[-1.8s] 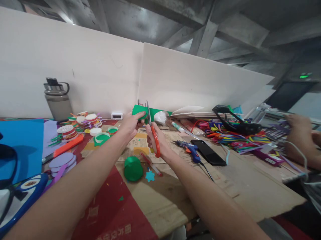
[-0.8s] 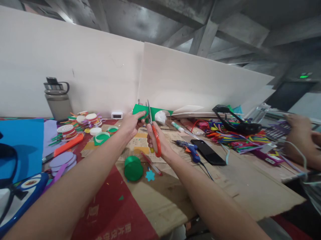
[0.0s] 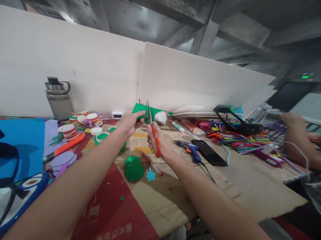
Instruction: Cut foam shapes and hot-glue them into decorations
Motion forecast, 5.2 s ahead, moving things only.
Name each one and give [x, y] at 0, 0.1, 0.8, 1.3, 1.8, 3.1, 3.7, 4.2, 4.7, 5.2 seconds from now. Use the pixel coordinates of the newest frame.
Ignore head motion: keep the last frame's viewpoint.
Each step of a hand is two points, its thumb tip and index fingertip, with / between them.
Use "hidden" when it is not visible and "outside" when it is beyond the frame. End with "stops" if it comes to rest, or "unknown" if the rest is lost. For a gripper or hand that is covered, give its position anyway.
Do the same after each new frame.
green foam piece: [142, 111] [143, 111] [141, 110] [140, 110] [140, 109] [137, 108] [134, 108] [140, 110] stops
left hand: [147, 112]/[144, 113] [148, 112]/[145, 112] [147, 111]/[144, 112] [146, 111]/[142, 113] [145, 111]/[141, 112] [141, 109]/[137, 111] [141, 108]/[137, 108] [146, 111]/[141, 111] stops

